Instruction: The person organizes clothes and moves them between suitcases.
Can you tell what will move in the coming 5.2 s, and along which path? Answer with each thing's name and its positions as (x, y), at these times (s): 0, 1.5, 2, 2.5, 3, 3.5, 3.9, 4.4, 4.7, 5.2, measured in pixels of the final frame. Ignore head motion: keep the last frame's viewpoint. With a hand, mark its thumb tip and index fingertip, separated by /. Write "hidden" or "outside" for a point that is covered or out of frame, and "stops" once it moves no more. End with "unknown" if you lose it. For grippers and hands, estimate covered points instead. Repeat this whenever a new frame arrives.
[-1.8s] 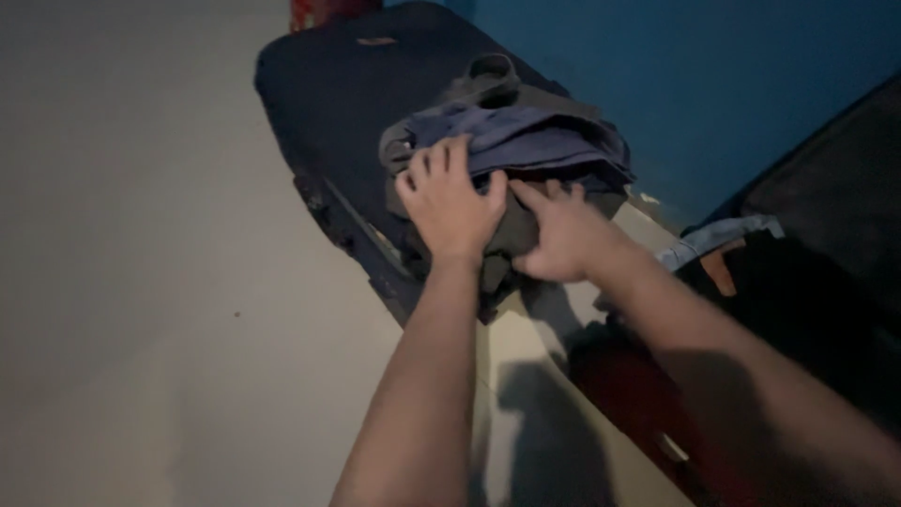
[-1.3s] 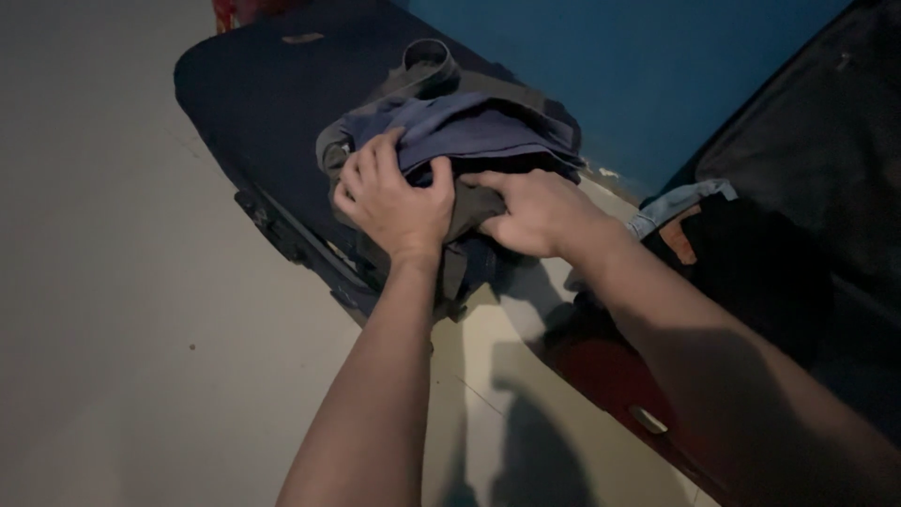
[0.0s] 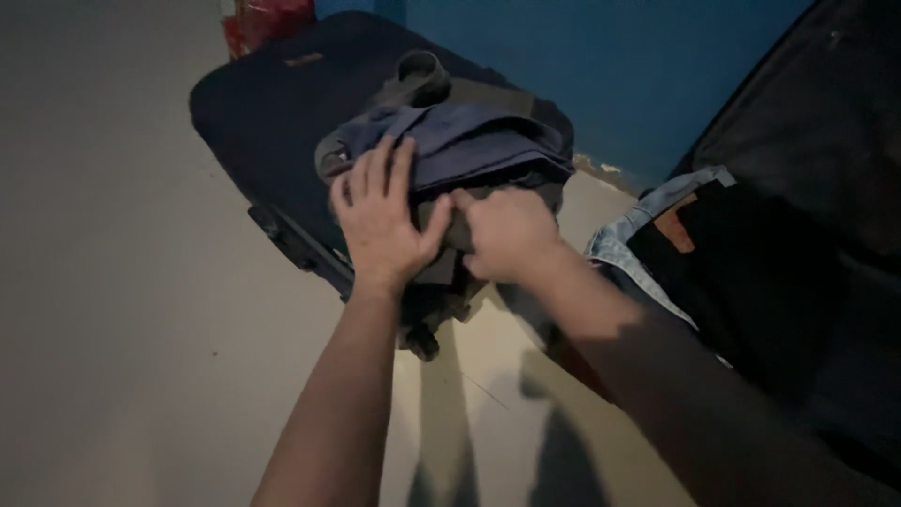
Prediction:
folded olive-grey trousers: (448, 211) (442, 176) (443, 179) (439, 176) (439, 171) (445, 167) (445, 166) (448, 166) (450, 166) (458, 178)
left hand: (446, 198)/(405, 141) (441, 220)/(420, 167) (441, 223)/(420, 169) (441, 221)/(416, 169) (463, 249)/(429, 157) (450, 218)/(430, 155) (452, 225)/(428, 156) (458, 230)/(428, 158) (468, 233)/(430, 156) (473, 255)/(437, 162)
right hand: (473, 261)/(461, 194) (451, 191)/(467, 158) (454, 195)/(475, 154) (450, 195)/(460, 166) (445, 195)/(452, 165) (472, 241)/(460, 174) (479, 227)/(457, 171) (479, 232)/(464, 167) (481, 231)/(466, 167) (486, 236)/(481, 169)

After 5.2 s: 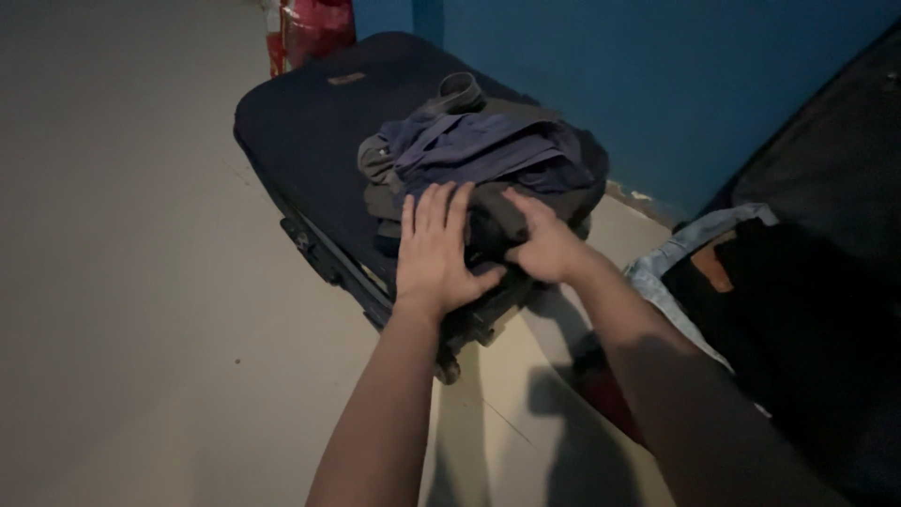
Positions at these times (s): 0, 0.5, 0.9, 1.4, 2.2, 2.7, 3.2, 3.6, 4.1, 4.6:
stack of folded black and blue jeans: (788, 296) (788, 296) (788, 296) (797, 298) (776, 278) (784, 275) (807, 271) (792, 269) (814, 272) (817, 316)
left hand: (495, 272)/(465, 181) (475, 253)/(459, 184) (485, 244)/(471, 180) (647, 298)/(640, 270) (653, 353)/(667, 310) (689, 340)/(713, 285) (715, 319)/(735, 269) (697, 344)/(723, 277) (661, 371)/(634, 347) (800, 424)/(777, 401)
right hand: (508, 254)/(507, 189) (501, 270)/(508, 198) (552, 288)/(549, 238) (703, 348)/(712, 288) (773, 364)/(789, 315) (785, 341)/(832, 307) (743, 337)/(862, 263) (764, 322)/(851, 247) (780, 326)/(861, 249) (851, 461)/(864, 411)

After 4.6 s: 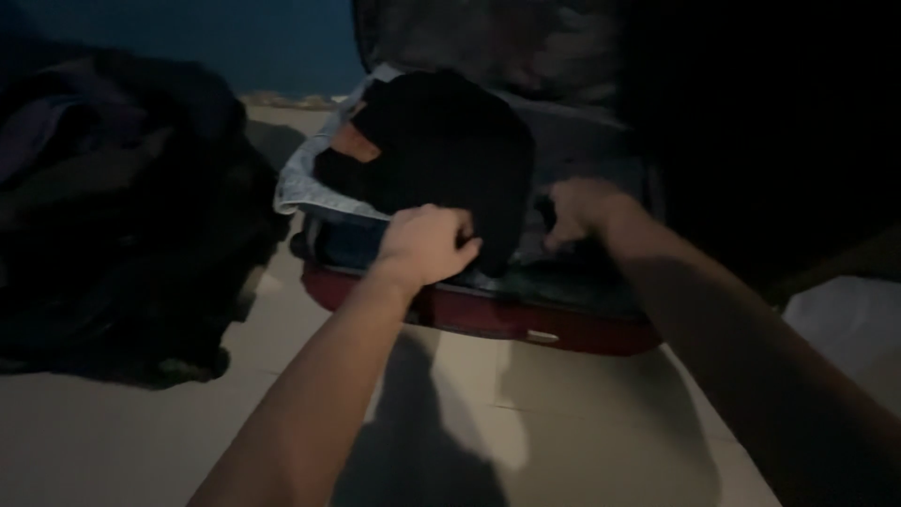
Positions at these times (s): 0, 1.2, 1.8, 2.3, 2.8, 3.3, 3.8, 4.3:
left hand: (471, 248)/(458, 238) (537, 299)/(522, 284) (556, 303)/(549, 302) (553, 297)/(546, 288) (449, 222)/(443, 195) (332, 272)/(324, 230) (332, 279)/(299, 207) (350, 262)/(311, 197)
right hand: (546, 246)/(550, 202) (602, 200)/(608, 181) (553, 270)/(562, 221) (590, 245)/(587, 218) (453, 169)/(476, 136) (368, 224)/(382, 168) (380, 214)/(372, 164) (378, 226)/(366, 160)

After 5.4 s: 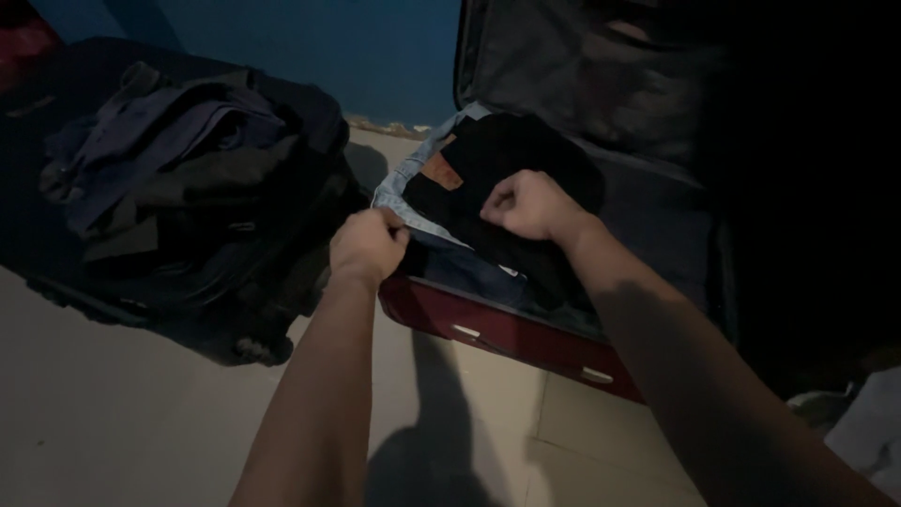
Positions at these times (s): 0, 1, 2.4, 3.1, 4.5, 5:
stack of folded black and blue jeans: (504, 186) (504, 186) (504, 186) (522, 201) (497, 193) (495, 175)
left hand: (407, 236)/(399, 224) (369, 137)/(369, 150) (445, 271)/(434, 187) (485, 215)/(445, 167) (418, 189)/(378, 194) (435, 193)/(374, 179)
right hand: (490, 219)/(485, 210) (497, 135)/(480, 142) (504, 245)/(491, 181) (552, 217)/(582, 215) (546, 214)/(546, 235) (526, 189)/(560, 158)

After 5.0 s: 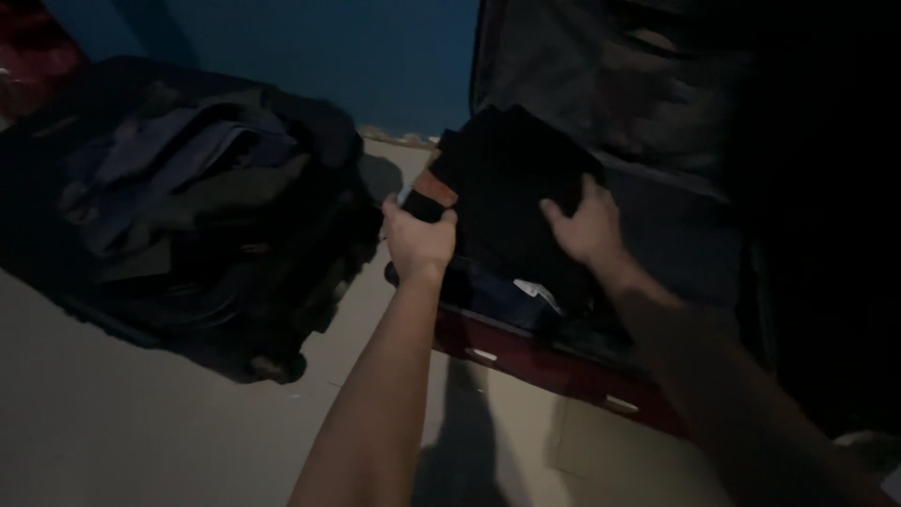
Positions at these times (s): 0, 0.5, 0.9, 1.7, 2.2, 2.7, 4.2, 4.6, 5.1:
bundle of purple and grey clothes: (172, 155) (172, 155) (172, 155) (172, 155) (172, 155) (206, 164) (418, 112) (578, 155) (651, 188)
left hand: (453, 208)/(392, 192) (358, 218)/(327, 213) (304, 219)/(294, 221) (262, 245)/(176, 187) (203, 204)/(123, 188) (226, 218)/(149, 201) (364, 111)/(356, 103) (547, 169)/(538, 162) (600, 186)/(595, 191)
right hand: (547, 204)/(582, 172) (457, 234)/(481, 196) (404, 270)/(438, 205) (271, 197)/(306, 216) (281, 185)/(324, 99) (300, 165)/(279, 129) (397, 141)/(419, 114) (564, 166)/(603, 142) (664, 173)/(734, 165)

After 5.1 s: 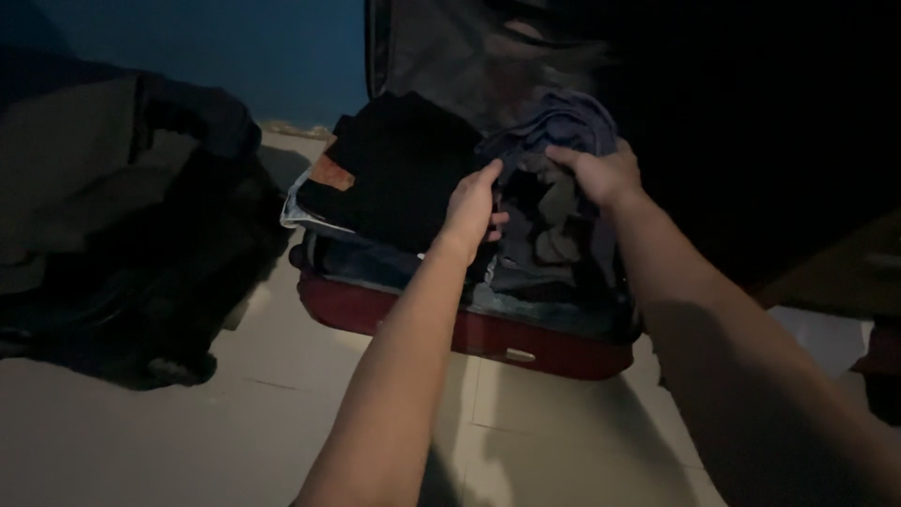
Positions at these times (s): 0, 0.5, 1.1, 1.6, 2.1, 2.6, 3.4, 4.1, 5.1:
bundle of purple and grey clothes: (552, 169) (574, 216) stops
folded olive-grey trousers: (77, 162) (77, 162) (77, 162) (41, 192) (64, 188) (73, 181) (90, 214) (120, 111) (420, 153)
left hand: (498, 164)/(498, 171) (417, 140)/(426, 154) outside (29, 227)/(13, 269) (76, 211)/(91, 240) (112, 200)/(130, 219) outside/(34, 282) (13, 129)/(45, 152) (356, 182)/(339, 200)
right hand: (552, 150)/(612, 141) (477, 137)/(502, 138) (142, 145)/(207, 153) (103, 176)/(172, 180) (126, 207)/(192, 176) (137, 168)/(182, 181) (170, 208)/(193, 210) (230, 149)/(237, 151) (483, 148)/(509, 158)

